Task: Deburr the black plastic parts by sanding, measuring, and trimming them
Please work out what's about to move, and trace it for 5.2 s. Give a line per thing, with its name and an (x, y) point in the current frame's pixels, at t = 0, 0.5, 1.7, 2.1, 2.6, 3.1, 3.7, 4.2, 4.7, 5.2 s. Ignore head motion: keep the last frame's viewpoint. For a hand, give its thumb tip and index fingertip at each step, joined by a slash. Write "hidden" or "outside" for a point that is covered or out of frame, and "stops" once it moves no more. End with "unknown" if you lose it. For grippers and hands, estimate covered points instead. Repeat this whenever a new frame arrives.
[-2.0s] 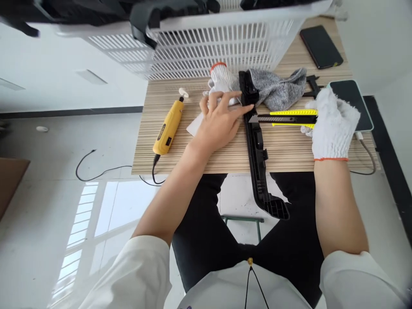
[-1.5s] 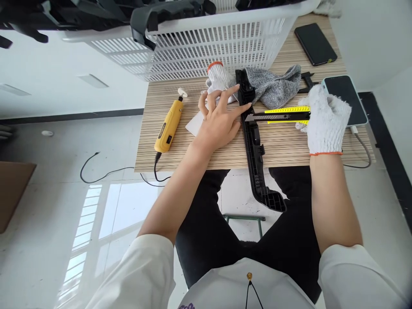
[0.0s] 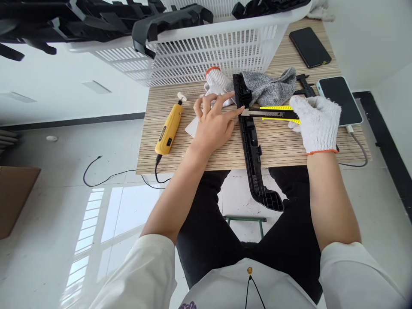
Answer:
yellow utility knife: (280, 113) (283, 111) (282, 112) (287, 103) (284, 112) (290, 102) (280, 107) (286, 101) (278, 109) (287, 105)
left hand: (236, 117)/(245, 110) (239, 121)/(248, 112) (235, 121)/(242, 106) (237, 120)/(247, 107) (235, 126)/(243, 97) (238, 123)/(248, 107) (232, 121)/(237, 98) (236, 122)/(245, 108) (237, 120)/(243, 99) (235, 122)/(243, 103)
right hand: (291, 100)/(295, 108) (295, 95)/(297, 109) (295, 96)/(299, 108) (305, 89)/(305, 103) (298, 93)/(300, 107) (312, 84)/(307, 101) (295, 94)/(291, 104) (309, 87)/(302, 101) (294, 97)/(290, 107) (307, 88)/(300, 100)

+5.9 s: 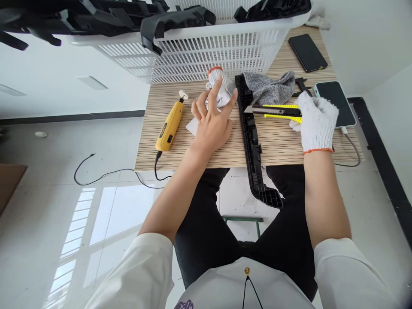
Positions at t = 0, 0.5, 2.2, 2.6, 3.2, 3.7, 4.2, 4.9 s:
left hand: (233, 121)/(241, 96) (233, 120)/(236, 92) (234, 123)/(244, 103) (235, 122)/(244, 104) (239, 125)/(246, 116) (232, 122)/(239, 105) (231, 119)/(242, 109) (227, 121)/(238, 101)
right hand: (299, 96)/(296, 106) (300, 96)/(297, 107) (307, 94)/(300, 106) (306, 93)/(300, 107) (310, 92)/(302, 105) (301, 94)/(295, 108) (299, 95)/(294, 108) (303, 95)/(297, 107)

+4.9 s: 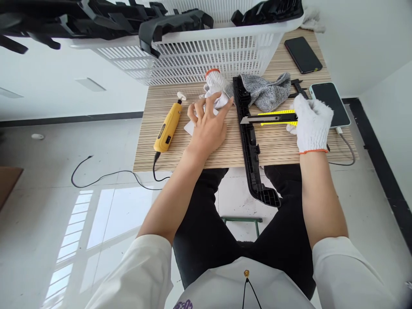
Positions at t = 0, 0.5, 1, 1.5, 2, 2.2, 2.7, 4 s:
yellow utility knife: (278, 118) (277, 116) (279, 115) (280, 115) (288, 107) (290, 104) (281, 113) (289, 100)
left hand: (225, 121)/(235, 102) (229, 124)/(241, 108) (230, 122)/(241, 112) (229, 123)/(241, 115) (229, 124)/(244, 116) (233, 126)/(246, 115) (229, 124)/(236, 105) (222, 131)/(229, 114)
right hand: (299, 96)/(294, 107) (297, 94)/(292, 108) (299, 95)/(293, 108) (299, 95)/(294, 109) (320, 88)/(305, 102) (323, 87)/(309, 101) (302, 94)/(295, 106) (295, 117)/(280, 130)

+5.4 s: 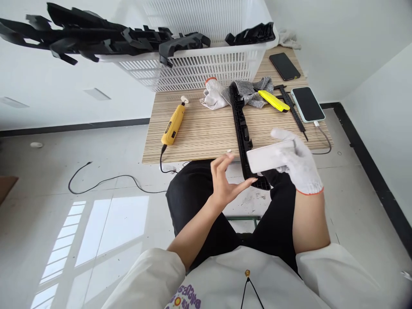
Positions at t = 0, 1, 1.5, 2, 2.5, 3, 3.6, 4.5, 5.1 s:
white rectangular sanding block: (269, 157) (269, 166) (270, 166) (277, 155) (259, 157) (267, 153) (252, 156) (261, 121) (253, 126)
left hand: (255, 179)/(233, 155) (254, 181)/(239, 168) (248, 170)/(254, 172) (248, 170)/(255, 171) (264, 171)/(261, 167) (261, 171)/(260, 168) (261, 169)/(261, 165) stops
right hand: (271, 154)/(269, 136) (266, 169)/(267, 146) (268, 167)/(269, 148) (280, 153)/(283, 139) (267, 150)/(269, 142) (269, 146)/(271, 141) (265, 145)/(266, 142) (271, 110)/(273, 112) (259, 117)/(260, 117)

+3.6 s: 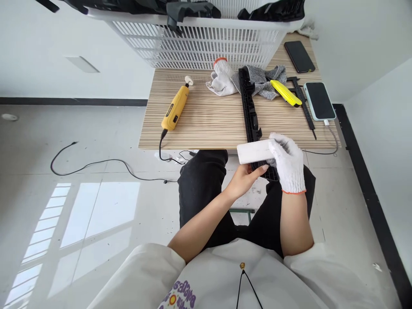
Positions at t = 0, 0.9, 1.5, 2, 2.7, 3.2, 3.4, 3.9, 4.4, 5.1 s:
long black plastic part: (251, 126) (251, 130) (250, 132) (246, 132) (247, 129) (247, 129) (249, 131) (243, 131) stops
white rectangular sanding block: (257, 151) (270, 114) (260, 119) (264, 120) (259, 104) (260, 102) (256, 102) (252, 105) (250, 106) (256, 105)
left hand: (269, 165)/(267, 161) (268, 165)/(266, 158) (266, 167)/(265, 160) (259, 165)/(256, 162) (232, 176)/(236, 172) unknown
right hand: (275, 141)/(275, 137) (286, 104)/(286, 106) (271, 110)/(271, 110) (272, 111)/(273, 112) (277, 96)/(279, 99) (271, 93)/(272, 95) (269, 94)/(271, 94) (266, 97)/(268, 96) (263, 97)/(267, 95) (269, 111)/(266, 100)

